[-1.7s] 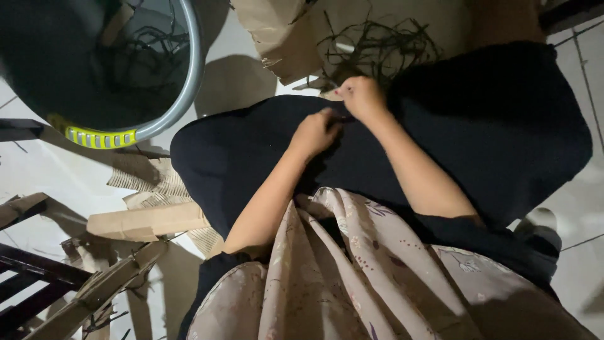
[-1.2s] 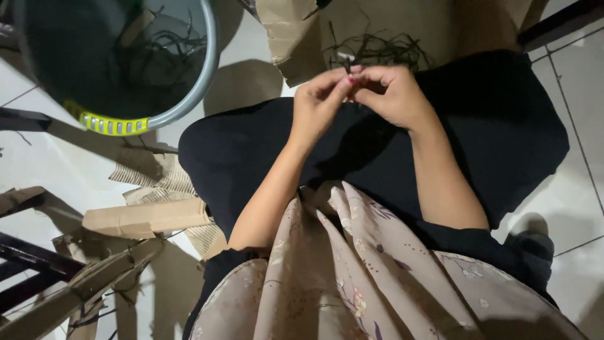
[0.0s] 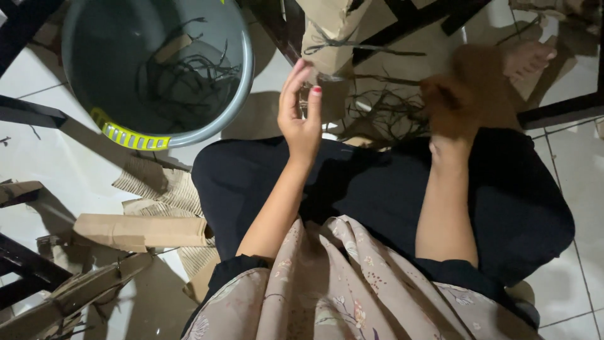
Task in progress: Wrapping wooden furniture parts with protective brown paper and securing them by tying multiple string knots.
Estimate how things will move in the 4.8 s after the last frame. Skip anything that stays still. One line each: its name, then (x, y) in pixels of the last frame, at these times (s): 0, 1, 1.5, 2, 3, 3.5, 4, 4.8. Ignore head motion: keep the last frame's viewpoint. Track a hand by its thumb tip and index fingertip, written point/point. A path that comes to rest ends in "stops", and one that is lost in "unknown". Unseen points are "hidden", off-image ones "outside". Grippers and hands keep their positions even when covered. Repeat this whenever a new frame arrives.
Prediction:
black raffia string: (387, 80) (386, 63) (368, 59) (295, 54) (303, 84) (307, 88) (338, 83) (351, 96)
brown paper wrap: (330, 36) (330, 36) (330, 36) (330, 36) (327, 48) (327, 37) stops
left hand: (316, 89)/(309, 71) (328, 82)/(303, 58) (287, 62)/(288, 46) (297, 61)/(296, 45) (303, 85)/(304, 84) (312, 102)/(311, 104) (335, 88)/(336, 91) (330, 88)/(340, 89)
right hand: (426, 84)/(423, 90) (394, 37)/(392, 33) (390, 23)/(408, 33) (358, 54)/(366, 51) (327, 87)/(342, 76) (320, 78)/(344, 70) (348, 78)/(363, 65) (387, 80)/(379, 77)

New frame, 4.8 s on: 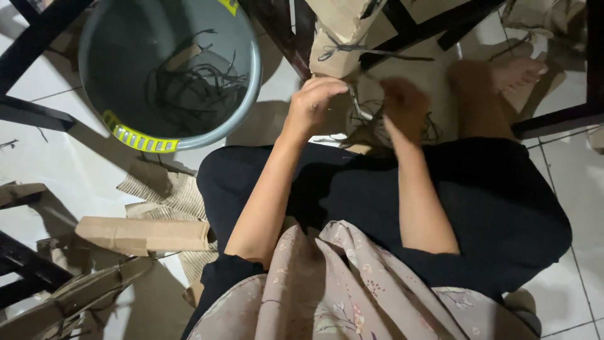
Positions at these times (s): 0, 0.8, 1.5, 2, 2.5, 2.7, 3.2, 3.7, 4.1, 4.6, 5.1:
black raffia string: (356, 99) (333, 93) (335, 88) (329, 85) (330, 83) (336, 89) (330, 82) (335, 82) (346, 77) (343, 83) (342, 84)
left hand: (337, 91)/(346, 91) (344, 92)/(346, 90) (343, 85)/(342, 81) (318, 75)/(315, 72) (328, 91)/(332, 91) (314, 93)/(317, 93) (306, 87)/(305, 88) (323, 91)/(317, 88) (332, 86)/(331, 86) (339, 83)/(338, 87) (328, 82)/(333, 89)
right hand: (390, 85)/(382, 83) (339, 103)/(346, 92) (347, 94)/(344, 94) (343, 93)/(340, 92) (341, 92)/(337, 91) (343, 92)/(345, 92) (368, 69)/(358, 71) (364, 69)/(360, 69) (371, 76)/(370, 75) (344, 100)/(343, 102) (342, 90)/(343, 79)

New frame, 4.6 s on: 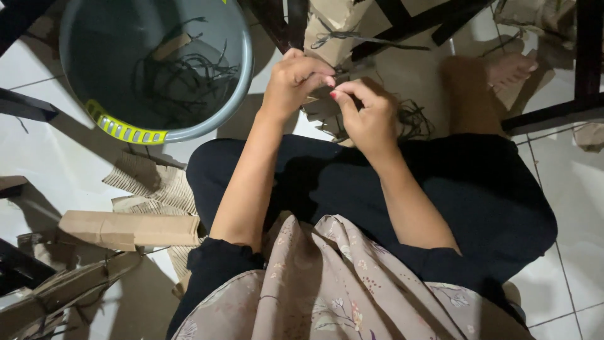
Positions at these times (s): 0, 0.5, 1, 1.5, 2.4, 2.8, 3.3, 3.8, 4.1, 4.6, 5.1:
black raffia string: (337, 76) (334, 76) (331, 75) (326, 72) (321, 67) (324, 71) (321, 71) (321, 71) (343, 70) stops
black raffia string: hidden hidden hidden hidden hidden hidden hidden hidden hidden (347, 128) (364, 129)
tangled bunch of black strings: (411, 120) (411, 120) (411, 120) (411, 120) (411, 120) (411, 120) (411, 120) (411, 120) (385, 102) (397, 112) (403, 109)
left hand: (333, 74)/(332, 79) (322, 74)/(327, 81) (320, 72)/(326, 72) (318, 69)/(324, 70) (326, 82)/(309, 60) (316, 79)/(296, 58) (318, 80)/(300, 73) (304, 74)/(294, 83) (331, 118)/(325, 110) (348, 151)/(350, 138) (351, 130)/(356, 125)
right hand: (337, 92)/(337, 94) (336, 82)/(337, 70) (356, 84)/(339, 81) (329, 87)/(328, 77) (343, 81)/(331, 73) (331, 80)/(328, 80) (328, 80)/(327, 79) (339, 73)/(341, 72) (397, 102)/(402, 122) (348, 128)/(345, 123) (379, 119)/(377, 118)

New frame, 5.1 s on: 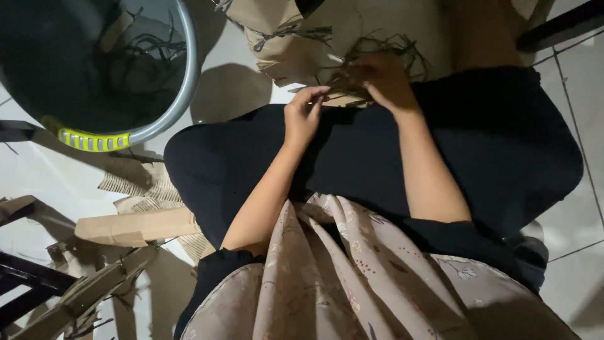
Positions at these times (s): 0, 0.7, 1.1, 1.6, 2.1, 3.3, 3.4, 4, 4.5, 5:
black raffia string: (338, 91) (341, 72) (318, 93) (300, 89) (303, 69) (331, 65) (327, 63) (260, 55) (247, 59) (241, 84)
tangled bunch of black strings: (377, 59) (347, 82) (347, 88) (322, 83) stops
brown paper wrap: (278, 40) (278, 40) (278, 40) (278, 40) (278, 40) (278, 40) (278, 40) (281, 22) (282, 28) (269, 46)
left hand: (322, 95)/(327, 89) (321, 113)/(310, 89) (304, 82)/(312, 82) (300, 86)/(298, 86) (263, 73)/(262, 69) (282, 88)/(255, 77) (266, 88)/(249, 74) (251, 49)/(266, 47) (247, 59)/(249, 51) (243, 83)/(245, 78)
right hand: (353, 75)/(352, 74) (369, 59)/(362, 64) (335, 93)/(334, 91) (311, 93)/(308, 86) (331, 58)/(347, 52) (353, 39)/(350, 38) (338, 56)/(320, 39) (330, 61)/(322, 59) (326, 61)/(318, 58) (308, 68)/(311, 53)

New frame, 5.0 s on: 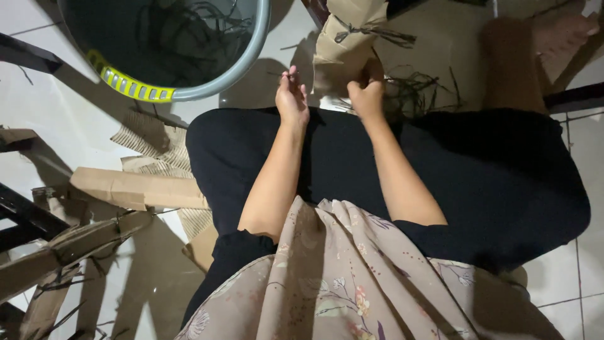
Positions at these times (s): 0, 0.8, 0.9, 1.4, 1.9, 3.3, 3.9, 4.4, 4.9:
black raffia string: (285, 76) (314, 78) (321, 80) (291, 79) (270, 63) (343, 87) (337, 84) (340, 77) (331, 79)
brown paper wrap: (344, 42) (343, 24) (340, 27) (335, 37) (339, 37) stops
left hand: (284, 76)/(287, 72) (313, 84)/(317, 83) (322, 81)/(325, 86) (284, 80)/(293, 81) (253, 67)/(264, 73) (337, 83)/(332, 86) (338, 77)/(341, 78) (329, 70)/(332, 72) (320, 56)/(321, 57)
right hand: (355, 77)/(360, 64) (320, 64)/(332, 68) (321, 66)/(333, 68) (315, 62)/(330, 63) (315, 54)/(355, 47) (348, 97)/(347, 100) (332, 94)/(330, 90) (348, 82)/(346, 82) (347, 88)/(344, 90)

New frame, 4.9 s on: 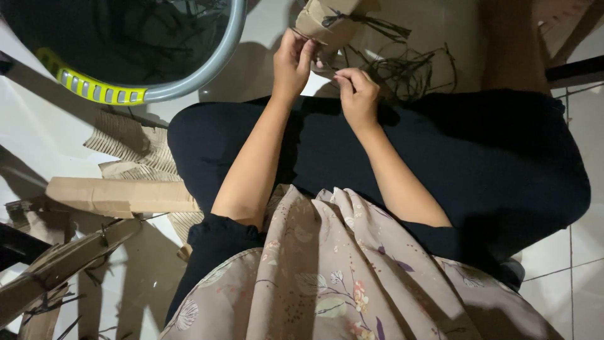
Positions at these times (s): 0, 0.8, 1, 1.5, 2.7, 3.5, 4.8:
black raffia string: (323, 66) (317, 54) (315, 56) (327, 63) (327, 59) stops
left hand: (310, 41)/(311, 41) (312, 48)/(314, 48) (315, 55)/(315, 38) (315, 57)/(316, 51) (329, 63)/(332, 55) (320, 44)/(320, 46) (300, 56)/(302, 59)
right hand: (340, 75)/(337, 76) (327, 65)/(327, 55) (332, 64)/(327, 49) (344, 69)/(339, 64) (332, 65)/(327, 60) (332, 61)/(327, 59) (338, 57)/(338, 61)

